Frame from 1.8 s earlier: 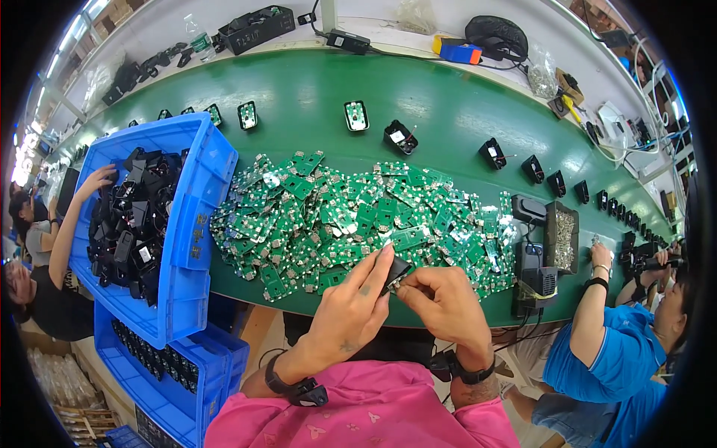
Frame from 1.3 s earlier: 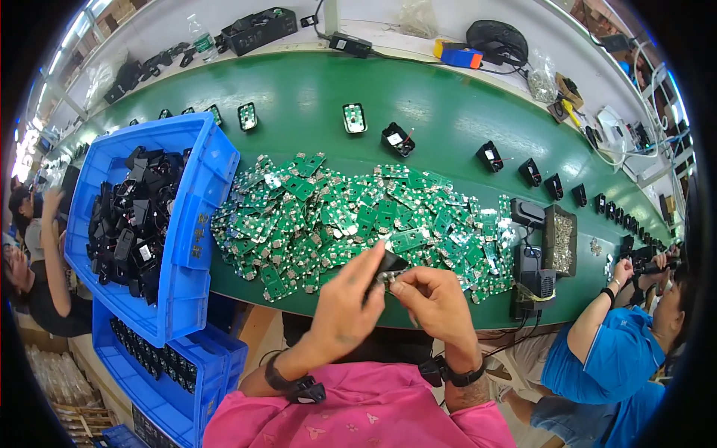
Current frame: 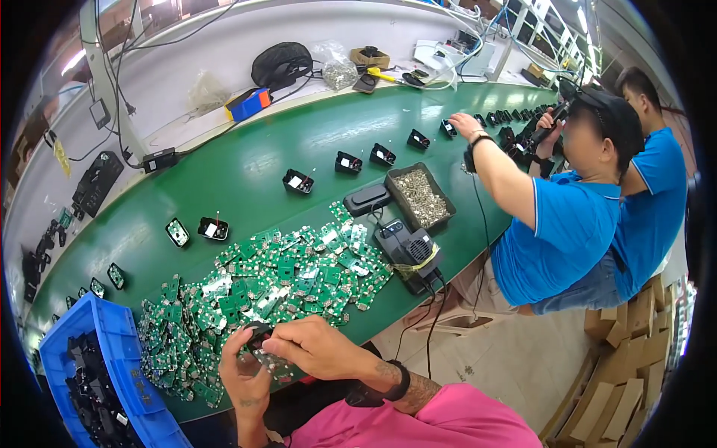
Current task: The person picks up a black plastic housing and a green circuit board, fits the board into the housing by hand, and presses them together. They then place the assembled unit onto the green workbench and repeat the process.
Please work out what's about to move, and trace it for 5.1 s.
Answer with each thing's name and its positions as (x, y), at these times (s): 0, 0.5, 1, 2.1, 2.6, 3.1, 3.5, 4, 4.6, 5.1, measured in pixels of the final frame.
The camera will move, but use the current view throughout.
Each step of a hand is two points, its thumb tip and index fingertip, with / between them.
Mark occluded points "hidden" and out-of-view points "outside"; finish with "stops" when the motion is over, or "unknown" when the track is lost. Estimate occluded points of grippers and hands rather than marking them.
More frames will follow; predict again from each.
black plastic housing with green circuit board: (259, 338) (267, 332) (262, 334) (271, 343) (261, 342) (262, 337) (259, 338) (266, 341) (268, 355) (263, 358)
left hand: (272, 359)/(247, 330) (262, 350)/(245, 319) (257, 346)/(248, 325) (267, 356)/(248, 345) (244, 340)/(238, 325) (248, 337)/(237, 323) (244, 334)/(251, 331) (252, 346)/(246, 323) (255, 357)/(246, 333) (255, 368)/(246, 347)
right hand: (267, 347)/(278, 349) (280, 358)/(286, 363) (280, 342)/(290, 351) (285, 359)/(275, 334) (275, 367)/(270, 332) (274, 362)/(273, 335) (267, 367)/(277, 351) (280, 364)/(276, 342) (279, 373)/(278, 363) (271, 375)/(270, 366)

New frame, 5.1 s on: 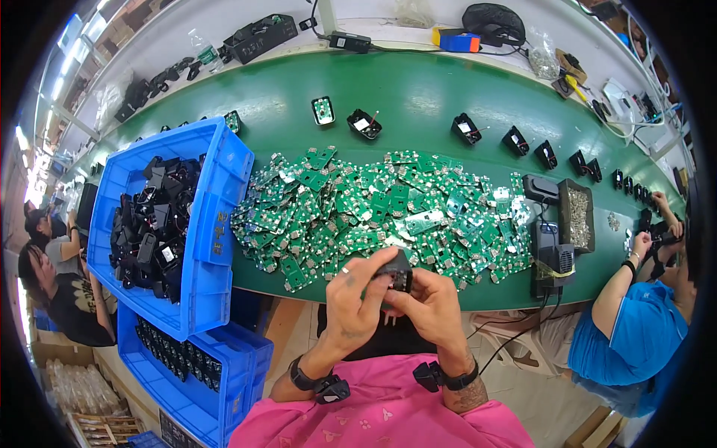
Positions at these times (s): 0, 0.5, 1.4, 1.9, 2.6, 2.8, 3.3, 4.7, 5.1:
black plastic housing with green circuit board: (395, 272) (409, 270) (423, 293) (405, 257) (417, 272) (410, 262) (397, 264) (410, 268) (410, 264)
left hand: (384, 278)/(390, 252) (398, 278)/(405, 254) (411, 301)/(436, 255) (417, 261)/(407, 232) (415, 280)/(411, 244) (399, 257)/(404, 236) (373, 235)/(404, 252) (412, 265)/(420, 241) (405, 251)/(416, 238)
right hand: (388, 292)/(389, 283) (398, 295)/(402, 284) (417, 282)/(417, 270) (414, 272)/(417, 250) (418, 276)/(418, 247) (404, 286)/(422, 235) (390, 290)/(411, 246) (404, 295)/(401, 265) (396, 291)/(393, 281)

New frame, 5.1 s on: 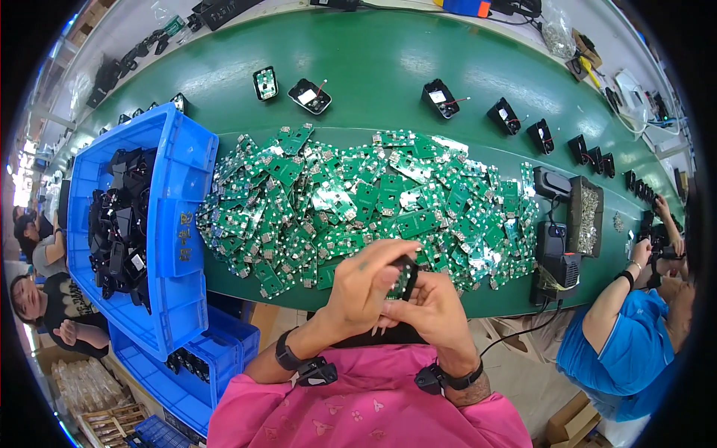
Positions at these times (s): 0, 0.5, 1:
black plastic housing with green circuit board: (401, 279) (387, 278) (394, 253)
left hand: (395, 275)/(410, 247) (362, 228)/(397, 266) (389, 256)/(396, 226)
right hand: (384, 307)/(380, 293) (410, 285)/(382, 320) (408, 279)/(393, 286)

